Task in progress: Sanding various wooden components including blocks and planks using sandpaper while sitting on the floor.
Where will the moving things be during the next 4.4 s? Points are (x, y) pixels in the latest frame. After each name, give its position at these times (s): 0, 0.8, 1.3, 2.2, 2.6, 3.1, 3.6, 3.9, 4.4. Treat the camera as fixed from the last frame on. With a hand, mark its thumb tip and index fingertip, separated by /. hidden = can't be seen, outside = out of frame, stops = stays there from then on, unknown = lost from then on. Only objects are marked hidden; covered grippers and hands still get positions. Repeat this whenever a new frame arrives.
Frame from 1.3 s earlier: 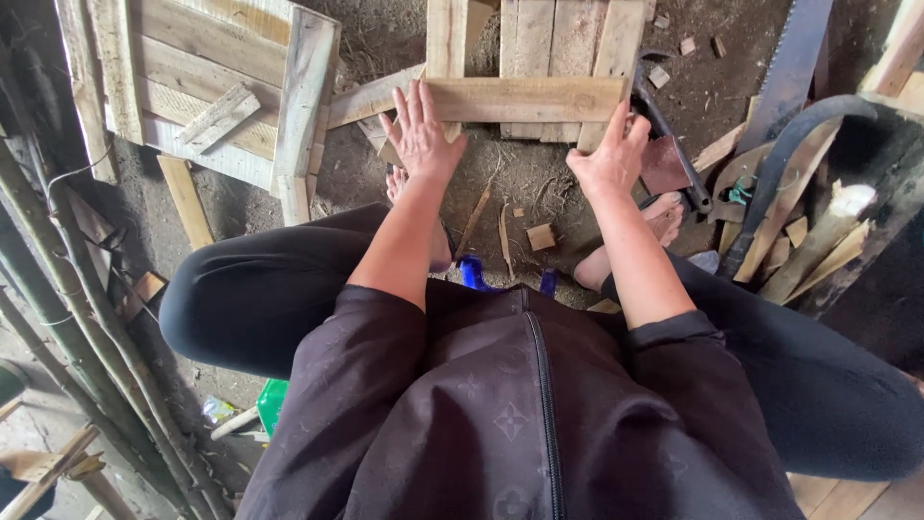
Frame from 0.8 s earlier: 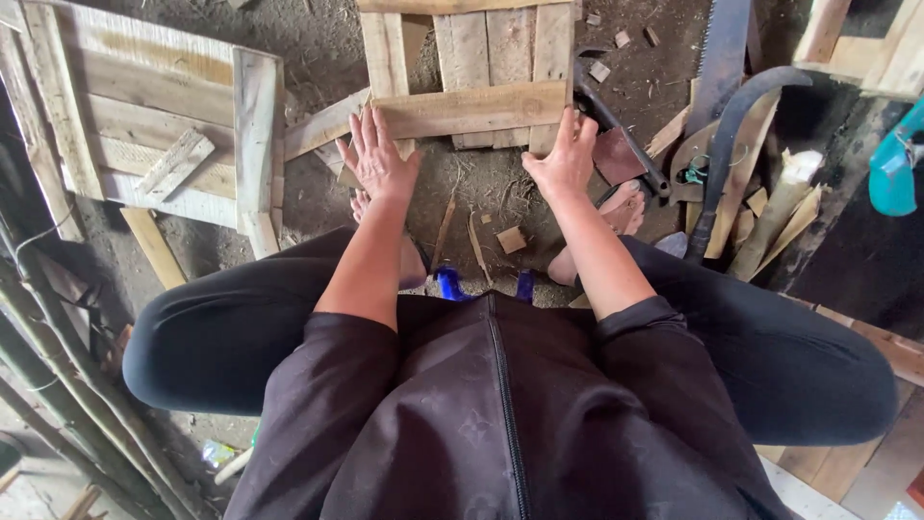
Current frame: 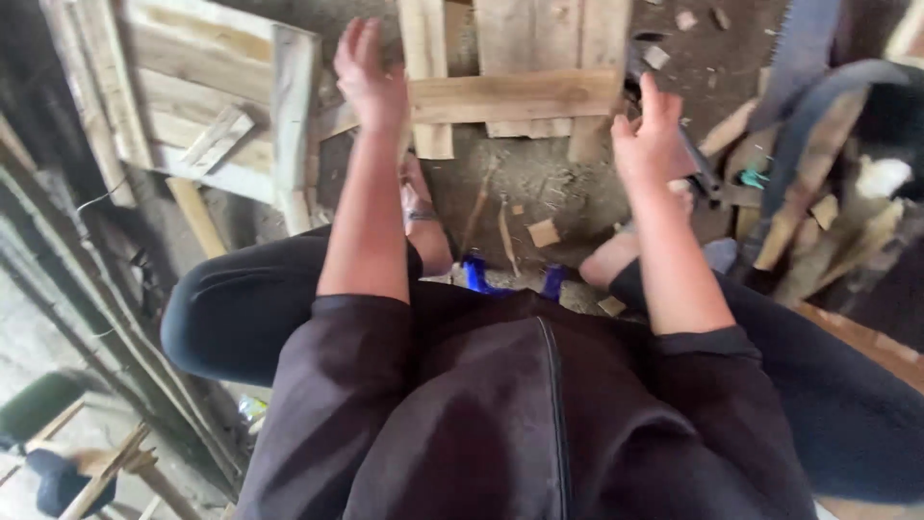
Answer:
left hand: (389, 70)/(375, 22) (458, 119)/(469, 72) (509, 118)/(561, 83) (548, 110)/(576, 77) (547, 107)/(580, 83) (541, 110)/(578, 90) (561, 105)/(578, 89) (548, 109)/(576, 87) (540, 125)/(570, 96)
right hand: (622, 124)/(645, 79) (580, 113)/(592, 53) (582, 106)/(590, 49) (709, 88)/(708, 80) (683, 104)/(683, 102) (619, 182)/(616, 189) (511, 167)/(536, 163) (549, 184)/(532, 178) (534, 181)/(527, 179)

